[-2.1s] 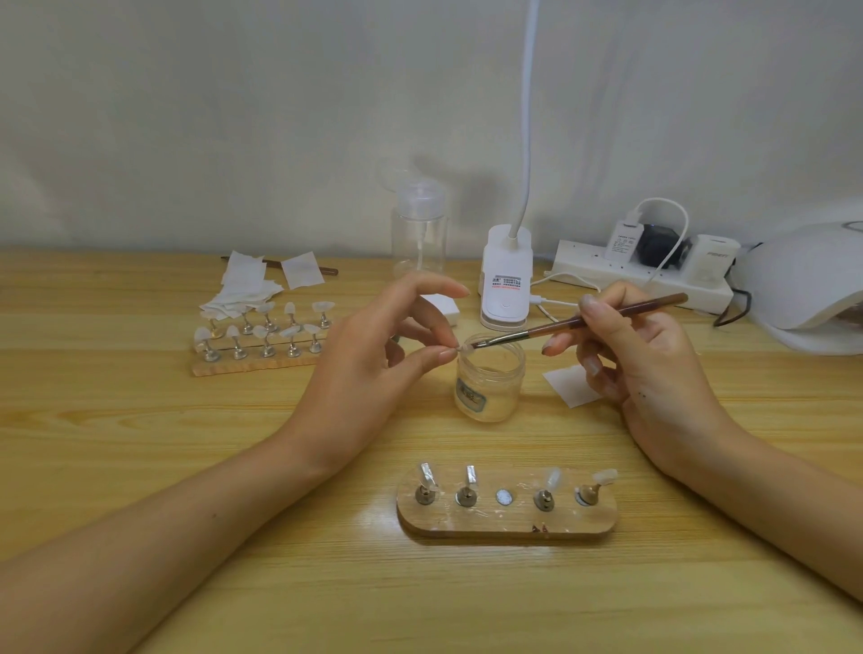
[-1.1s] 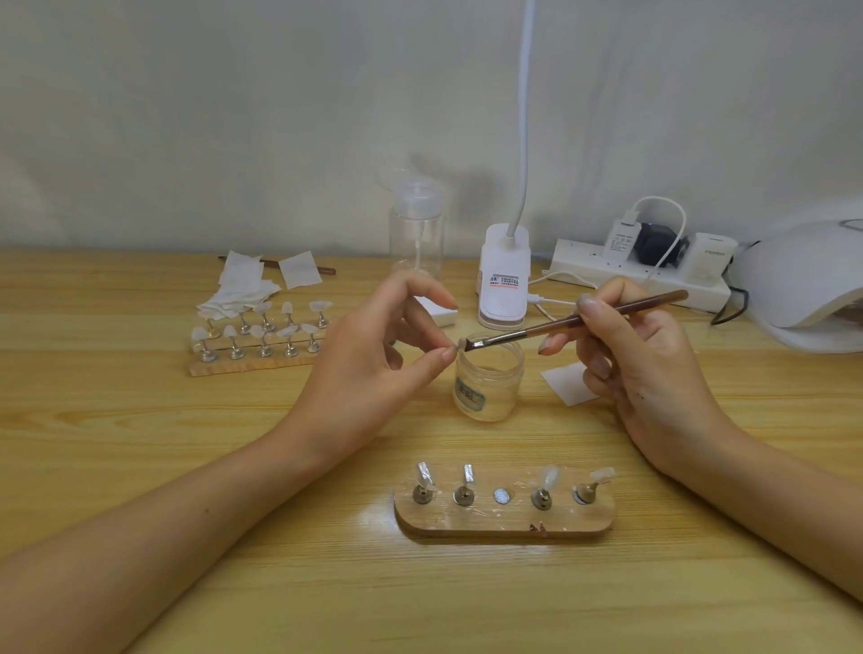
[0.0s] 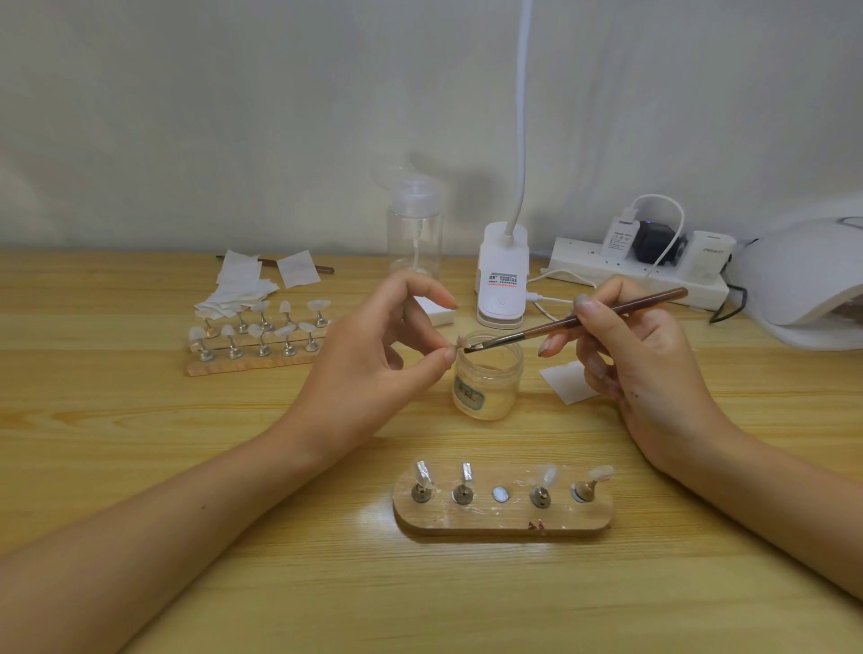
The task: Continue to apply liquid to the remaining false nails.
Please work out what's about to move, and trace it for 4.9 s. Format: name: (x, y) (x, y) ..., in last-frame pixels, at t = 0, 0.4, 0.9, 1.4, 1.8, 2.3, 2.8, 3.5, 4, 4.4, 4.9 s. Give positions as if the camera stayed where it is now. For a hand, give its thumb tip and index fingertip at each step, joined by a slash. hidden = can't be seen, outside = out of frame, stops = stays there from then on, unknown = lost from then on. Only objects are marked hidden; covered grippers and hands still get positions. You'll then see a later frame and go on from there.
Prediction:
brown-handled nail brush: (576, 321) (578, 316) (581, 315) (582, 314) (590, 314) (595, 311) (589, 312) (579, 321) (586, 316) (586, 316) (598, 311)
false nail on metal stand: (457, 348) (456, 347) (458, 346) (457, 346) (459, 345) (459, 346) (458, 347) (460, 350) (471, 182) (523, 490) (505, 484)
left hand: (452, 349)/(452, 306) (454, 348)/(454, 306) (453, 350)/(453, 306) (451, 349)/(451, 305) (451, 348)/(451, 305) (451, 349)/(451, 306) (454, 351)/(451, 306) (457, 352)/(454, 306) (493, 211)/(440, 81) (534, 491)/(573, 345) (515, 480)/(538, 341)
right hand: (585, 293)/(590, 317) (587, 289)/(593, 314) (591, 289)/(595, 315) (591, 287)/(598, 313) (599, 287)/(606, 314) (603, 284)/(611, 311) (598, 280)/(609, 312) (588, 292)/(594, 316) (593, 285)/(602, 312) (594, 288)/(603, 312) (605, 282)/(614, 310)

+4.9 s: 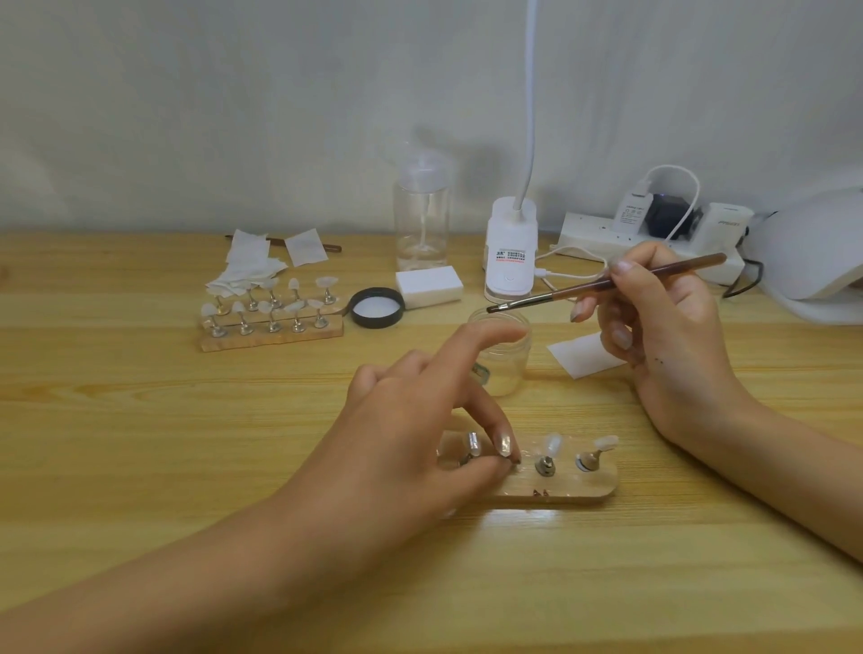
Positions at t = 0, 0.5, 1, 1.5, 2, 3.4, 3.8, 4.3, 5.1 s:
brown-handled nail brush: (605, 283) (611, 279) (610, 278) (599, 281) (580, 289) (585, 287) (582, 289) (581, 295) (579, 298)
false nail on metal stand: (547, 458) (553, 455) (479, 284) (447, 312) (466, 324) stops
left hand: (520, 449)/(544, 312) (558, 460)/(622, 327) (500, 275)/(481, 150) (454, 312)/(433, 239) (461, 328)/(436, 241) (462, 327)/(449, 252) (462, 330)/(451, 269) (471, 337)/(455, 273) (471, 341)/(458, 276)
right hand: (614, 254)/(622, 282) (621, 253)/(628, 276) (624, 251)/(628, 271) (609, 253)/(622, 280) (596, 261)/(603, 287) (598, 261)/(606, 285) (597, 261)/(604, 284) (589, 268)/(598, 286) (588, 270)/(597, 290)

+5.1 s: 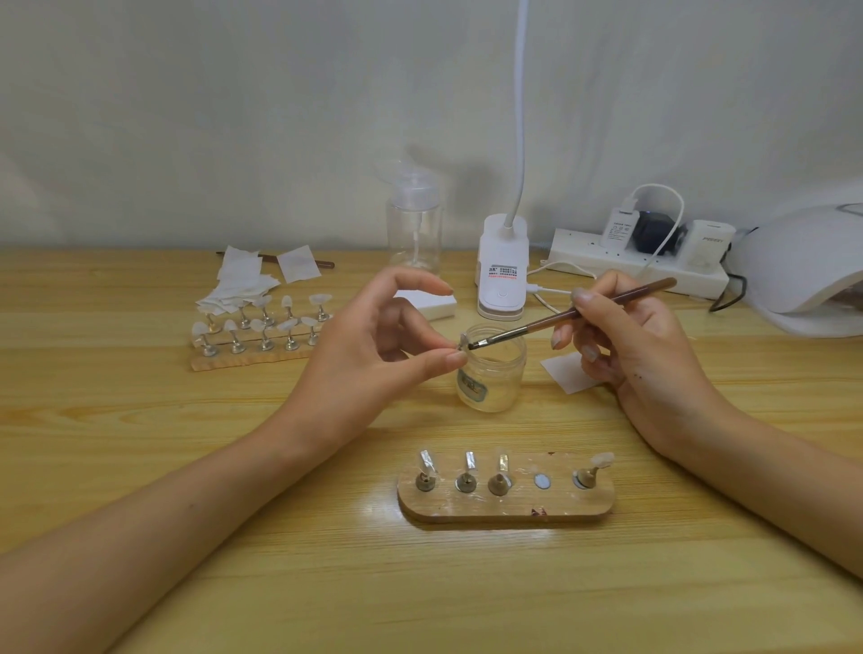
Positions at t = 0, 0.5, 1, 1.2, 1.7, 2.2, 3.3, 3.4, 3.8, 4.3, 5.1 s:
brown-handled nail brush: (572, 314) (570, 314) (570, 312) (569, 314) (569, 311) (572, 311) (578, 296) (575, 298) (578, 299) (560, 304) (562, 306)
left hand: (466, 358)/(452, 293) (465, 356)/(452, 291) (467, 353)/(454, 292) (467, 350)/(454, 290) (454, 344)/(454, 290) (456, 342)/(454, 266) (456, 342)/(445, 261) (456, 342)/(444, 261) (457, 344)/(449, 263) (457, 344)/(454, 272) (457, 343)/(458, 274)
right hand: (580, 287)/(589, 306) (576, 285)/(588, 309) (578, 285)/(587, 304) (573, 286)/(586, 307) (579, 282)/(586, 306) (584, 281)/(596, 304) (591, 272)/(592, 290) (581, 277)/(589, 292) (591, 273)/(604, 295) (579, 268)/(586, 295) (575, 274)/(585, 297)

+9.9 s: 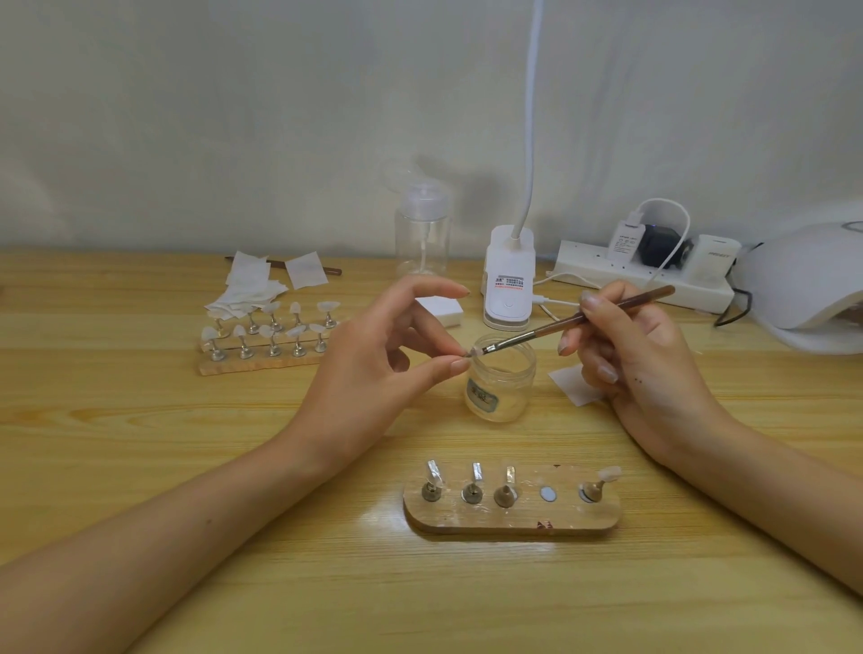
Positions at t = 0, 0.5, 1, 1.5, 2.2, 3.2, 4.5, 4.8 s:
brown-handled nail brush: (577, 320) (574, 317) (578, 321) (582, 315) (589, 313) (590, 314) (595, 312) (589, 317)
left hand: (469, 356)/(465, 291) (465, 351)/(470, 292) (463, 352)/(471, 300) (465, 351)/(472, 299) (465, 350)/(472, 299) (465, 352)/(467, 274) stops
right hand: (590, 292)/(600, 309) (592, 283)/(599, 308) (590, 290)/(598, 308) (599, 285)/(604, 307) (609, 277)/(613, 304) (604, 279)/(605, 305) (608, 275)/(612, 305) (598, 282)/(603, 308)

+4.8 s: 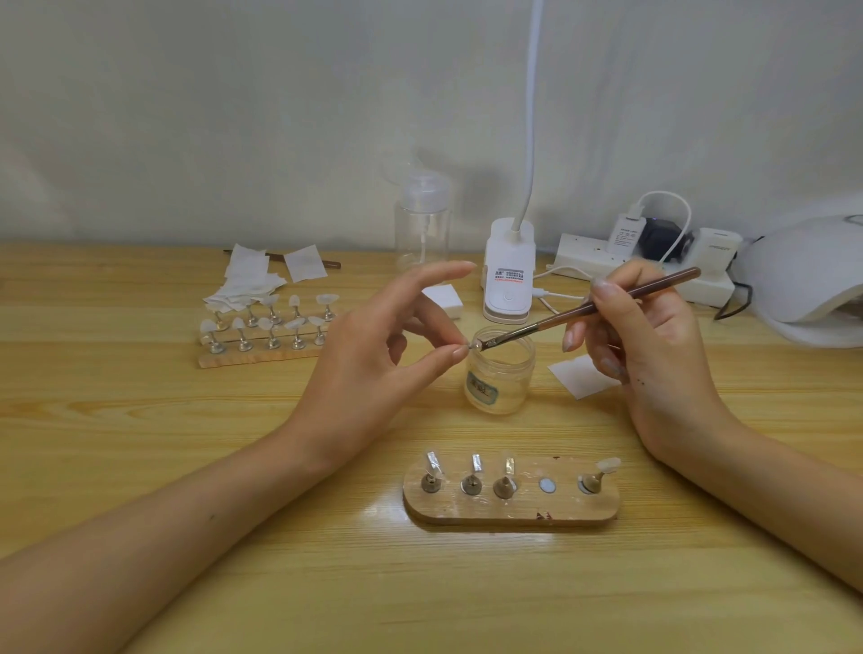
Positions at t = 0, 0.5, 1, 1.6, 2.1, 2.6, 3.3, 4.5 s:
false nail on metal stand: (473, 345) (474, 347) (475, 347) (475, 346) (473, 346) (474, 345) (475, 348) (464, 324)
left hand: (465, 342)/(468, 260) (468, 341)/(474, 265) (470, 339)/(474, 270) (467, 339)/(475, 271) (468, 340)/(476, 274) (469, 342)/(466, 258) (472, 344)/(466, 257) (486, 320)/(455, 217)

